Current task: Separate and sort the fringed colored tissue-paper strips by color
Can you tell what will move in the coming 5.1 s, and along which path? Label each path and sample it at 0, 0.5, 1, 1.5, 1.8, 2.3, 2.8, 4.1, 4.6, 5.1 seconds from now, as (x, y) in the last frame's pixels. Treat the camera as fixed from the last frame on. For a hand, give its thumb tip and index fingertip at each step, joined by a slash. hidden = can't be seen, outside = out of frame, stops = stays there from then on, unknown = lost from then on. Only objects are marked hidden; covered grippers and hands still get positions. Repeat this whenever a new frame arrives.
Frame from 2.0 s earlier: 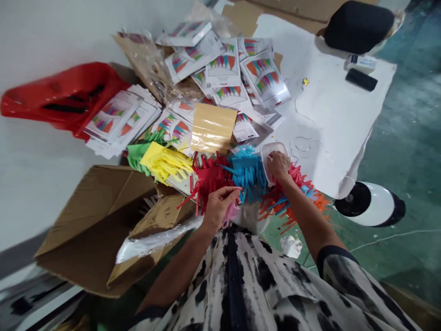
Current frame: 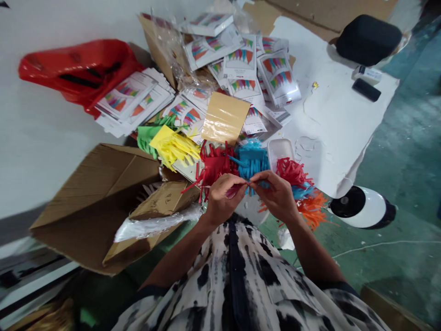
pink twisted paper tassel: (234, 191) (234, 195) (234, 190) (237, 193) (240, 194) (241, 194) (253, 216) (283, 174) stops
left hand: (248, 185)/(248, 186) (250, 191)/(251, 193) (249, 189)/(248, 182) (255, 194)/(250, 192) (260, 197)/(254, 193) (264, 195)/(260, 190) (267, 213)/(261, 221) (199, 162)/(201, 164) (182, 114)/(180, 102) (178, 111)/(173, 103)
right hand: (252, 185)/(252, 182) (253, 189)/(254, 188) (256, 188)/(265, 190) (259, 193)/(268, 193) (264, 195)/(270, 197) (270, 195)/(271, 189) (277, 211)/(274, 210) (270, 195)/(269, 184) (212, 159)/(211, 154) (193, 131)/(199, 136)

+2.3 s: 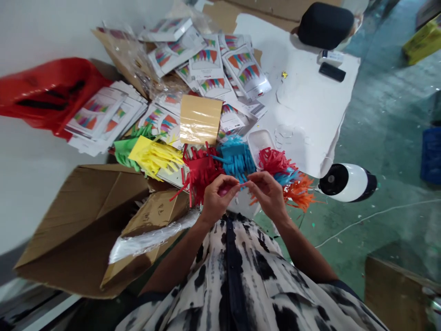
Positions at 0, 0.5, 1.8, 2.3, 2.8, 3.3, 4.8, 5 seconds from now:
pink twisted paper tassel: (227, 190) (243, 210) (269, 164) stops
white printed tassel garland packet: (161, 124) (161, 124) (161, 124) (164, 125) (163, 124) (160, 96) (172, 130) (172, 130)
pack of gold foil sheets: (201, 120) (201, 120) (201, 120) (201, 120) (203, 117) (226, 114) (230, 126) (230, 126)
left hand: (241, 186)/(238, 182) (251, 204)/(248, 212) (179, 166)/(183, 168) (157, 122)/(152, 111) (152, 120)/(147, 113) (129, 95)/(132, 93) (173, 114)/(175, 115) (172, 112)/(174, 115)
right hand: (246, 185)/(248, 179) (258, 199)/(257, 199) (257, 187)/(255, 176) (193, 161)/(192, 157) (171, 137)/(178, 141) (184, 107)/(189, 109) (184, 128)/(186, 132) (183, 130)/(187, 134)

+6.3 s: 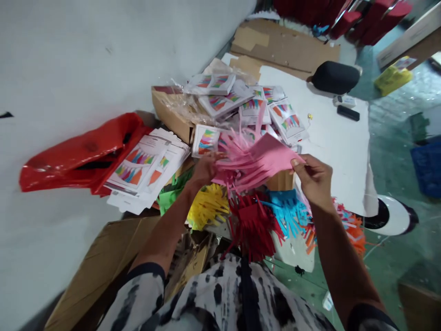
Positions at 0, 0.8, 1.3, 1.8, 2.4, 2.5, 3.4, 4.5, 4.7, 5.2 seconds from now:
stack of pink fringed tissue sheets: (262, 159) (362, 271) (388, 319) (387, 326) (373, 328) (373, 328) (354, 327) (356, 320) (353, 313) (361, 317)
right hand: (293, 160)/(288, 161) (371, 272)/(357, 263) (403, 322)/(395, 315) outside/(393, 326) outside/(378, 330) outside/(373, 329) (338, 260)/(339, 264) (374, 324)/(363, 318) (371, 316)/(364, 314) (378, 310)/(371, 313)

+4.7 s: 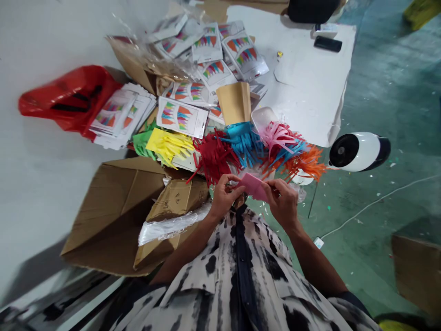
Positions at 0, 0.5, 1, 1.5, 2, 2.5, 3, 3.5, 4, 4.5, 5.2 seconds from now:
stack of pink fringed tissue sheets: (254, 187) (253, 183) (248, 171) (244, 172) (242, 170) (243, 173) (241, 171) (244, 171) (243, 170) (243, 170) (239, 171)
left hand: (245, 185)/(239, 181) (243, 181)/(237, 180) (245, 174)/(240, 170) (239, 164)/(236, 164) (237, 166)/(233, 165) (236, 166)/(236, 164) (234, 163)/(231, 171) (245, 170)/(241, 174) (242, 170)/(240, 170) (243, 170)/(242, 173) (240, 169)/(234, 169)
right hand: (263, 184)/(263, 188) (267, 178)/(266, 183) (257, 174)/(254, 176) (255, 168)/(252, 168) (251, 166)/(249, 167) (251, 171)/(249, 172) (253, 172)/(252, 169) (255, 170)/(255, 177) (250, 173)/(254, 182) (250, 174)/(252, 184) (291, 188)/(291, 189)

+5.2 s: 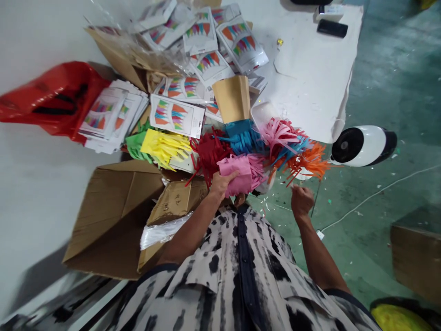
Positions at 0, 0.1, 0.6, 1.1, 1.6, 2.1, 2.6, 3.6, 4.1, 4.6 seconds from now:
stack of pink fringed tissue sheets: (239, 173) (238, 173) (239, 175) (225, 173) (172, 167) (174, 146) (176, 133) (189, 141) (181, 139) (179, 140)
single pink fringed tissue sheet: hidden hidden hidden hidden hidden (216, 102) (213, 134) (198, 153) (205, 163) (211, 169)
left hand: (240, 171)/(234, 170) (239, 169)/(234, 170) (231, 164)/(236, 170) (210, 157)/(230, 166) (155, 170)/(177, 159) unknown
right hand: (293, 187)/(293, 188) (293, 185)/(294, 189) (292, 183)/(294, 181) (228, 180)/(222, 176) (181, 164)/(172, 162) (212, 100)/(222, 94) (223, 134)/(230, 131) (209, 153)/(210, 151) (214, 160)/(219, 160) (222, 166)/(223, 167)

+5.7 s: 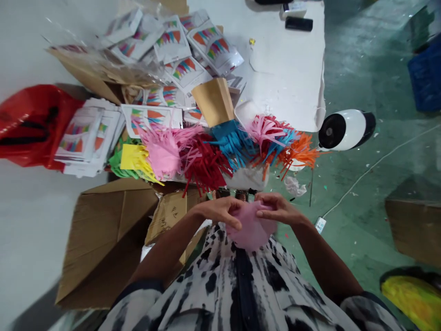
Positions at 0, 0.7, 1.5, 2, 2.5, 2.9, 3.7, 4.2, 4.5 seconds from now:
single pink fringed tissue sheet: (251, 225) (250, 179) (249, 181) (250, 182) (250, 182) (251, 180) (253, 182) (245, 178) (251, 181)
left hand: (244, 232)/(245, 226) (250, 195)/(254, 177) (241, 189)/(244, 187) (243, 180)/(238, 182) (244, 178)/(237, 180) (246, 177)/(244, 171) (248, 197)/(256, 189) (231, 178)/(231, 177) (251, 190)/(256, 185)
right hand: (255, 214)/(265, 214) (254, 174)/(256, 172) (261, 191)/(256, 187) (260, 183)/(261, 187) (259, 184)/(260, 186) (258, 186)/(260, 187) (260, 200)/(259, 187) (258, 197)/(256, 186) (260, 195)/(256, 190)

